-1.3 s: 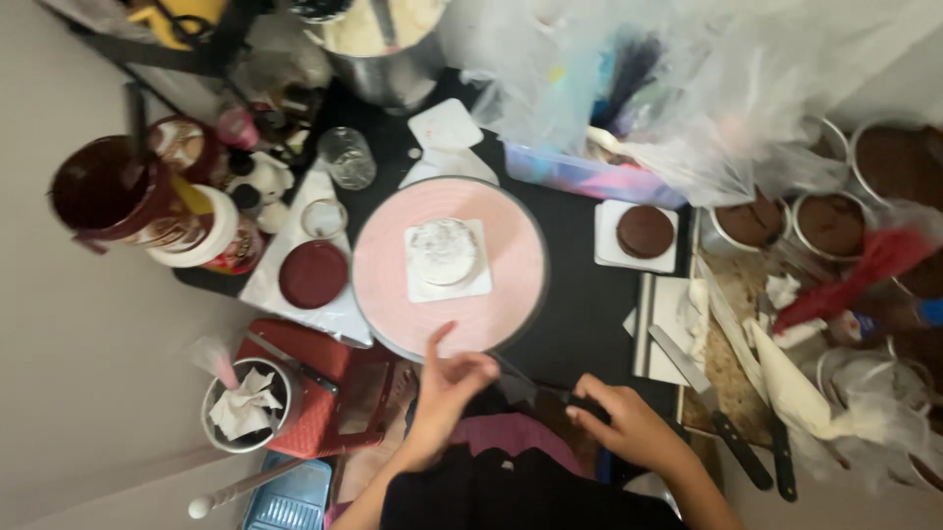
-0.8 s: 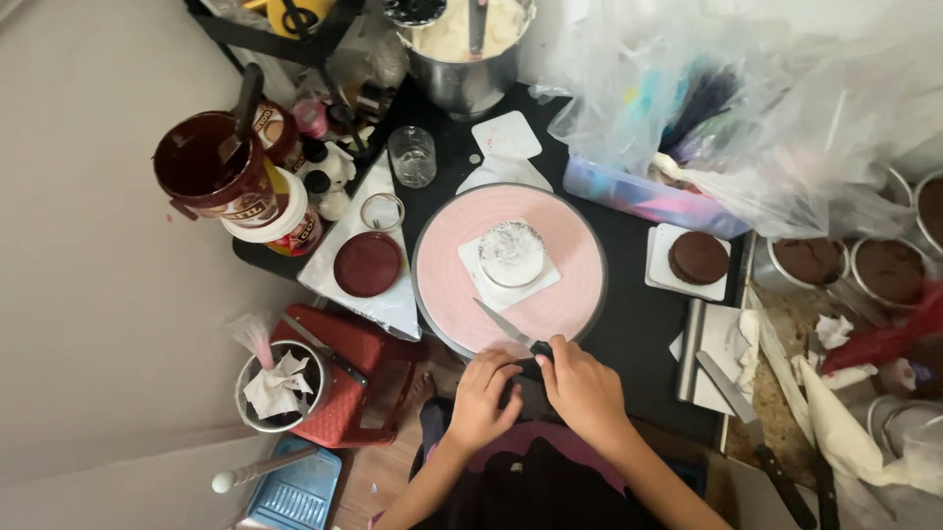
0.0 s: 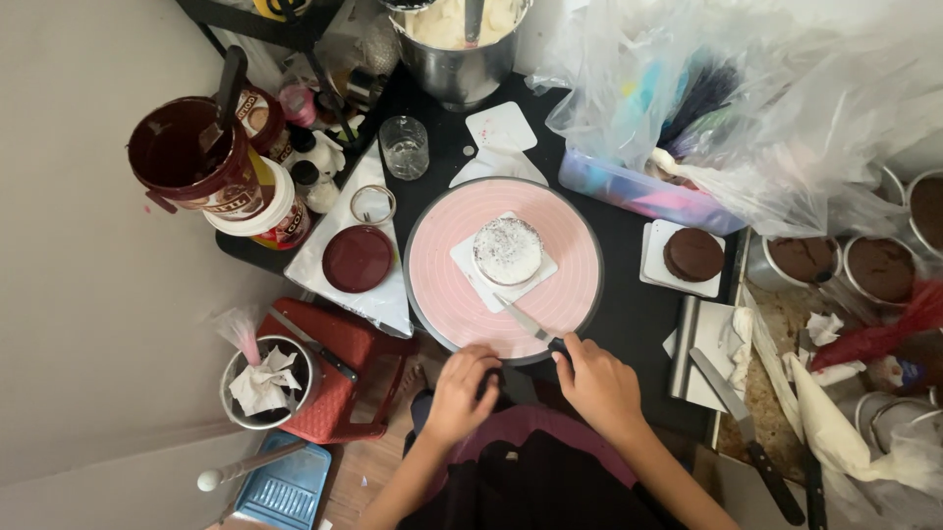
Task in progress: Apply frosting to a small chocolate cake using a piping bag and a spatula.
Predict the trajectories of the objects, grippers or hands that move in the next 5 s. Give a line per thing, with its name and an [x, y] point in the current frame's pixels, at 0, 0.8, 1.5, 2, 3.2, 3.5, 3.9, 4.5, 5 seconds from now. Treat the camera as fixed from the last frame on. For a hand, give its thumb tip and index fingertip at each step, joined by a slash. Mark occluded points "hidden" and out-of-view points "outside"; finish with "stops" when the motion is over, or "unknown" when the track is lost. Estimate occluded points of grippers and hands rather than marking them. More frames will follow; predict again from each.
small offset spatula with black handle: [544, 336] [558, 333] [562, 332] [563, 330] [606, 331] [734, 376] [758, 379] stops
left hand: [495, 379]/[497, 365] [473, 361]/[472, 347] [462, 358]/[460, 342] [449, 339]/[449, 328] [462, 362]/[462, 349] [475, 364]/[477, 354] [494, 359]/[497, 353] [448, 319]/[447, 296] [467, 318]/[450, 284]
right hand: [565, 355]/[574, 342] [575, 359]/[587, 352] [578, 358]/[591, 351] [579, 358]/[592, 349] [612, 356]/[629, 351] [723, 402]/[742, 391] [749, 395]/[766, 397] [670, 358]/[679, 342] [517, 323]/[536, 299]

